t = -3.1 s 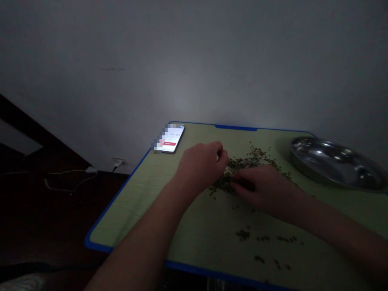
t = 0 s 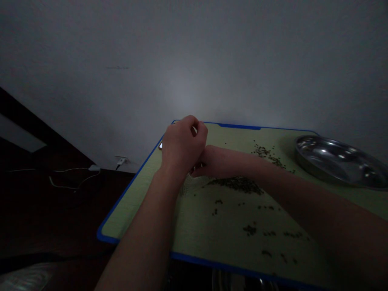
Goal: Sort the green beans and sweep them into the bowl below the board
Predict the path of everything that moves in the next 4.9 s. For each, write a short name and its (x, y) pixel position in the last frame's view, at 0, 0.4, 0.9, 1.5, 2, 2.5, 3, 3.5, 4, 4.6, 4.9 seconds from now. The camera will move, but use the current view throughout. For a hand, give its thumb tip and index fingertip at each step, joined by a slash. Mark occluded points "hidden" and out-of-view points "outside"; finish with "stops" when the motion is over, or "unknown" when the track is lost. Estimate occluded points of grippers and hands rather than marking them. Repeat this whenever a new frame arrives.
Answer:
clear plastic protractor: (194, 179) (193, 188) (195, 195) (198, 191) (198, 194) (199, 201) (206, 206) (220, 209) (236, 212) (257, 213) (260, 202)
left hand: (200, 124)/(201, 132) (202, 124)/(201, 134) (202, 124)/(202, 134) (202, 125)/(202, 135) (202, 126)/(202, 136) (204, 128)/(203, 137) (205, 128)/(205, 138) (208, 129)/(206, 139) (211, 131)/(207, 141) (217, 138)/(213, 146) (218, 141)/(214, 149)
right hand: (195, 175)/(190, 176) (194, 181)/(189, 183) (195, 187)/(189, 190) (201, 184)/(194, 187) (201, 186)/(194, 188) (202, 191)/(195, 194) (207, 194)/(199, 198) (220, 196)/(211, 201) (234, 202)/(226, 207) (254, 201)/(245, 203) (259, 192)/(252, 195)

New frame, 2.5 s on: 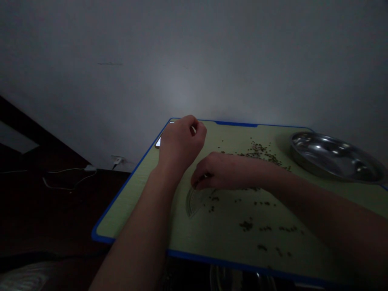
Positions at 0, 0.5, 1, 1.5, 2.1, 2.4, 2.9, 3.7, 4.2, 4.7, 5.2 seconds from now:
clear plastic protractor: (196, 199) (203, 204) (217, 206) (233, 209) (253, 209) (256, 198) (264, 201) (304, 210) (277, 219) (266, 223) (270, 234)
left hand: (200, 125)/(199, 134) (201, 126)/(201, 136) (204, 127)/(203, 136) (207, 128)/(204, 139) (214, 135)/(209, 144) (214, 138)/(211, 147) (216, 139)/(212, 147) (218, 140)/(214, 148) stops
right hand: (199, 188)/(192, 192) (204, 192)/(196, 196) (217, 193)/(208, 199) (231, 199)/(223, 204) (251, 197)/(242, 199) (256, 188)/(248, 192) (265, 193)/(259, 196) (308, 207)/(311, 214) (282, 213)/(284, 219) (266, 214)/(262, 217) (269, 223)/(269, 230)

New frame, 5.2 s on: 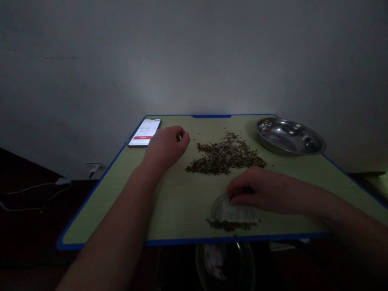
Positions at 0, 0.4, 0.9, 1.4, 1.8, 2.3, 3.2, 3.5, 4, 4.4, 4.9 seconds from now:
clear plastic protractor: (234, 211) (236, 217) (236, 219) (239, 221) (239, 224) (240, 225) (254, 213) (248, 223) (229, 204) (218, 213) (226, 222)
right hand: (233, 202)/(234, 208) (233, 208)/(235, 212) (235, 209)/(236, 214) (237, 213)/(238, 218) (238, 214)/(237, 217) (239, 217)/(240, 221) (252, 204)/(254, 210) (245, 212)/(248, 218) (230, 196)/(233, 203) (215, 204)/(215, 210) (221, 212)/(223, 219)

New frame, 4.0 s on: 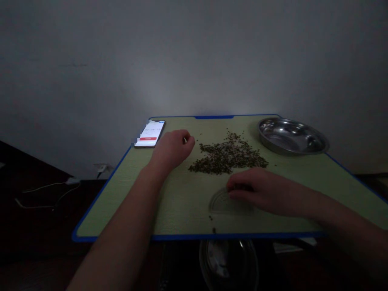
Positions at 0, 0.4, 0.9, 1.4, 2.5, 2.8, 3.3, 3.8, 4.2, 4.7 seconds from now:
clear plastic protractor: (231, 202) (220, 210) (228, 219) (239, 224) (286, 166) (270, 145) (276, 143) (278, 140) (307, 137) (289, 144)
shallow stainless steel bowl: (293, 137) (293, 137) (293, 137) (293, 137) (293, 137) (293, 137) (293, 137) (295, 129) (287, 133) (280, 121)
right hand: (232, 194)/(235, 200) (218, 202)/(218, 207) (223, 209)/(226, 216) (235, 211)/(236, 215) (279, 157)/(278, 163) (267, 138)/(263, 141) (277, 142)/(270, 137) (276, 140)/(268, 131) (314, 125)/(311, 132) (286, 132)/(286, 139)

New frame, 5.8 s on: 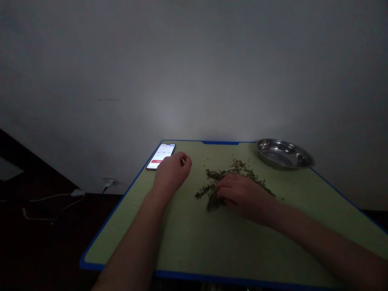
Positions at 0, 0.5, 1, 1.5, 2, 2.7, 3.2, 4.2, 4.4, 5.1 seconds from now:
clear plastic protractor: (217, 200) (238, 212) (264, 211) (266, 211) (266, 226) (267, 232) (270, 241) (264, 237) (264, 226) (266, 232)
pile of green mung beans: (226, 182) (230, 188) (232, 188) (232, 188) (234, 187) stops
left hand: (188, 158)/(187, 165) (190, 159)/(189, 165) (192, 161)/(191, 166) (194, 162)/(193, 167) (196, 163)/(194, 168) (197, 164)/(196, 170) (199, 165)/(197, 170) stops
right hand: (224, 195)/(221, 202) (245, 207)/(244, 216) (260, 207)/(253, 209) (266, 203)/(258, 202) (261, 215)/(252, 214) (263, 221)/(253, 217) (264, 229)/(254, 225) (264, 228)/(253, 223) (261, 221)/(250, 215) (266, 224)/(254, 218)

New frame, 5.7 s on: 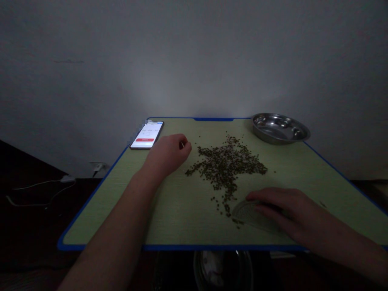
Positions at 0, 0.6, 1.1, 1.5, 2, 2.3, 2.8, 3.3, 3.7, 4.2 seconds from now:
clear plastic protractor: (256, 216) (252, 203) (248, 198) (242, 198) (231, 199) (234, 215) (237, 227) (237, 231) (239, 234) (274, 182)
right hand: (256, 208)/(244, 201) (254, 197)/(243, 191) (247, 195)/(237, 189) (242, 193)/(233, 189) (227, 191)/(223, 193) (229, 203)/(225, 208) (229, 214)/(227, 220) (230, 219)/(230, 224) (232, 222)/(234, 232) (265, 172)/(263, 178)

